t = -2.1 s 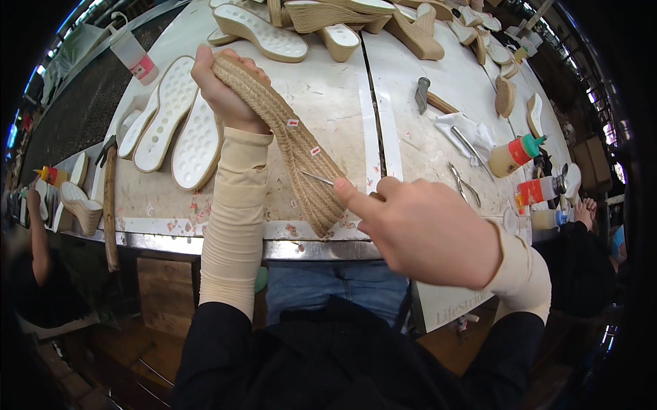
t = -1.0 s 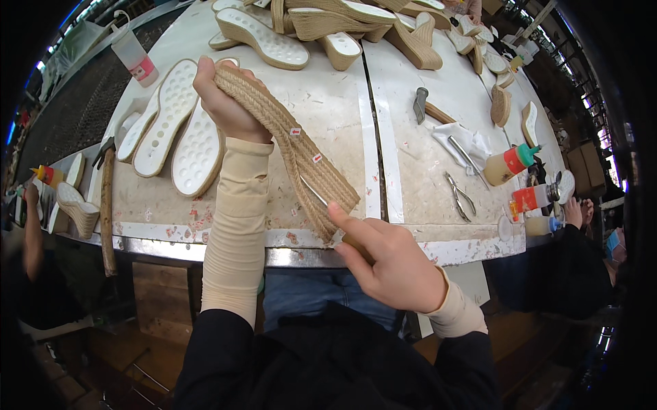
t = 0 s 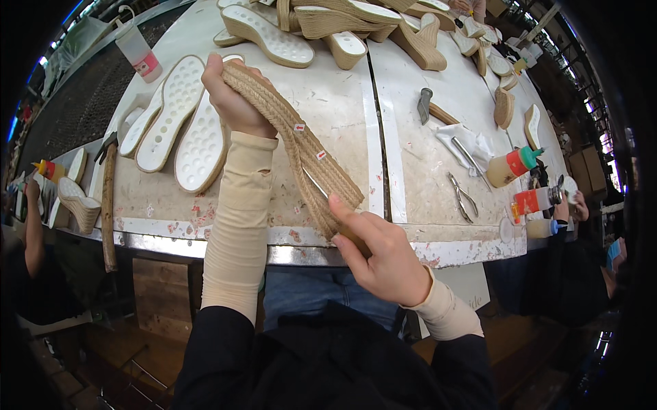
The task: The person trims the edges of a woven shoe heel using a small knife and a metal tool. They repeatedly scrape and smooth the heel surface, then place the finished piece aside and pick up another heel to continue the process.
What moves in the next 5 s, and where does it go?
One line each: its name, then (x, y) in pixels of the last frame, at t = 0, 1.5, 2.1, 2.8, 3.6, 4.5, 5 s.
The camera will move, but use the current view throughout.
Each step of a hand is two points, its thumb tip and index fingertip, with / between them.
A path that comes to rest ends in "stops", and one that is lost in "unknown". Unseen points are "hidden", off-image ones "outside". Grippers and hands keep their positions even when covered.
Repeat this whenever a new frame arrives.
woven jute wedge sole: (296, 139) (325, 178) (323, 179) (323, 178) (332, 178) stops
awl with yellow-brown handle: (343, 228) (380, 243) (376, 236) (413, 262) (458, 187) stops
small red and white arrow sticker: (300, 127) (332, 155) (331, 159) (331, 156) (340, 159) (349, 159) hidden
small red and white arrow sticker: (321, 155) (337, 187) (335, 192) (334, 189) (340, 192) stops
left hand: (204, 59)/(241, 64) (304, 180)/(298, 145) (310, 190)/(313, 161) (326, 184)/(317, 155) (328, 188)/(324, 155) stops
right hand: (345, 241)/(333, 199) (374, 253)/(362, 221) (366, 249)/(355, 212) (405, 271)/(390, 238) (394, 186)/(398, 169) (355, 160)/(360, 153) (348, 162)/(345, 155)

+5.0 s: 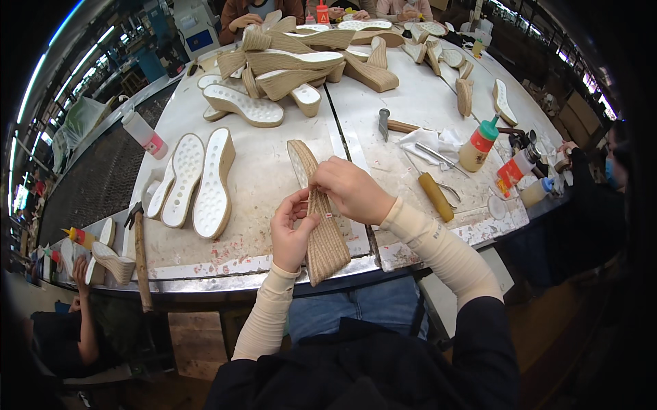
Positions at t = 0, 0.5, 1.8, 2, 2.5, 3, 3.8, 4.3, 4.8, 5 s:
awl with yellow-brown handle: (427, 182) (427, 182) (427, 182) (427, 182) (427, 182) (427, 181) (353, 249) (353, 247) (373, 244) (367, 245)
left hand: (314, 217)/(308, 191) (315, 215)/(308, 190) (304, 219)/(300, 194) (304, 219)/(300, 193) (307, 218)/(302, 192) (310, 215)/(306, 192) (305, 203)/(305, 190) (308, 209)/(306, 193) (310, 206)/(306, 194) (313, 201)/(308, 192)
right hand: (322, 191)/(317, 186) (333, 216)/(329, 206) (492, 235)/(493, 237) (489, 238)/(491, 238) (492, 237)/(495, 231) (425, 190)/(433, 178) (349, 261)/(343, 238) (347, 261)/(342, 232) (365, 259)/(360, 230) (360, 259)/(356, 232)

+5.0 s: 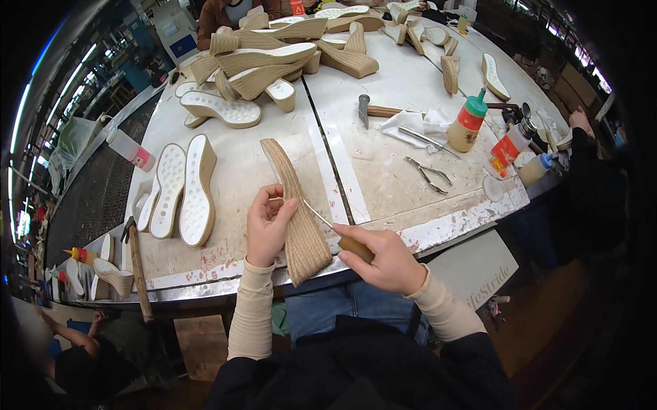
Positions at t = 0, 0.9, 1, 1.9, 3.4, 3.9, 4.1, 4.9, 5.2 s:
awl with yellow-brown handle: (347, 242) (344, 254) (352, 258) (383, 220) (349, 206) (345, 203) (347, 209) (337, 245) (335, 244)
left hand: (293, 199)/(289, 190) (295, 195)/(288, 192) (296, 193)/(290, 193) (281, 213)/(273, 198) (293, 207)/(287, 199) (292, 208)/(288, 200) (291, 208)/(287, 199) (284, 201)/(283, 197) (284, 203)/(285, 202)
right hand: (345, 255)/(338, 227) (346, 268)/(335, 237) (354, 275)/(344, 244) (373, 234)/(379, 206) (360, 226)/(333, 205) (348, 213)/(332, 201) (347, 217)/(330, 204) (336, 255)/(326, 227) (333, 257)/(323, 225)

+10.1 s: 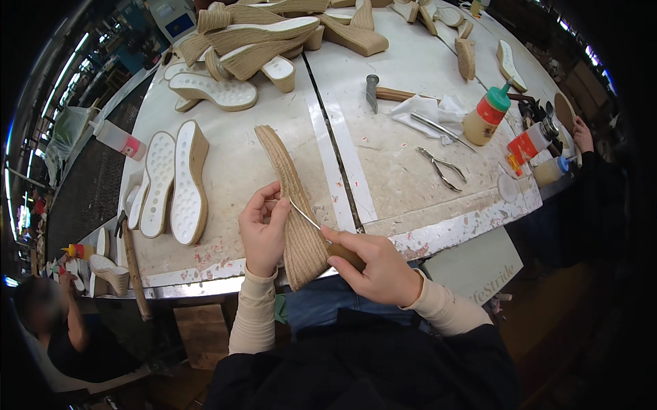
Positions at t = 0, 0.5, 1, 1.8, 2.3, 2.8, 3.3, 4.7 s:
awl with yellow-brown handle: (336, 247) (338, 247) (341, 241) (384, 211) (391, 204) (392, 206) (389, 207) (384, 215)
left hand: (285, 200)/(282, 183) (287, 200)/(284, 185) (286, 195)/(284, 181) (293, 197)/(285, 180) (290, 204)/(284, 194) (282, 200)/(277, 194) (278, 197)/(274, 198) (287, 215)/(277, 192)
right hand: (333, 262)/(325, 230) (335, 261)/(325, 230) (339, 253)/(328, 225) (380, 222)/(374, 191) (386, 213)/(381, 181) (388, 215)/(383, 183) (386, 219)/(379, 187) (381, 226)/(374, 195)

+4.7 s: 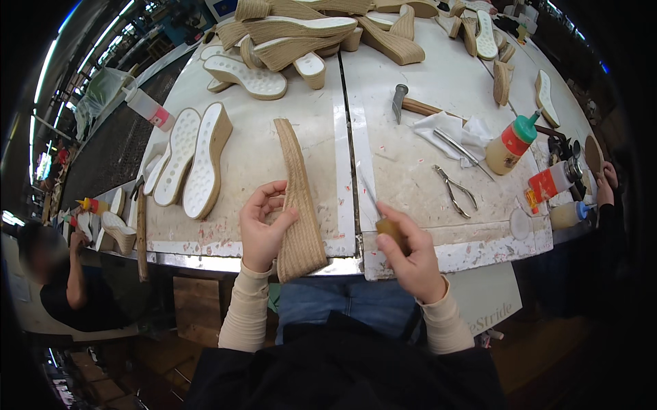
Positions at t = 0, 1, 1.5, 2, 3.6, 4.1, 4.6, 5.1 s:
awl with yellow-brown handle: (386, 227) (330, 262) (346, 261) (340, 259) (400, 262) (479, 190) stops
left hand: (293, 208)/(288, 184) (294, 206)/(291, 186) (294, 210)/(292, 182) (301, 209)/(295, 187) (305, 213)/(294, 185) (290, 202)/(285, 183) (291, 194)/(287, 184) (293, 195)/(289, 196)
right hand: (380, 237)/(380, 205) (327, 281)/(324, 248) (341, 272)/(335, 247) (342, 277)/(332, 250) (395, 271)/(379, 248) (473, 202)/(499, 167) (475, 210)/(493, 182) (475, 212)/(491, 185)

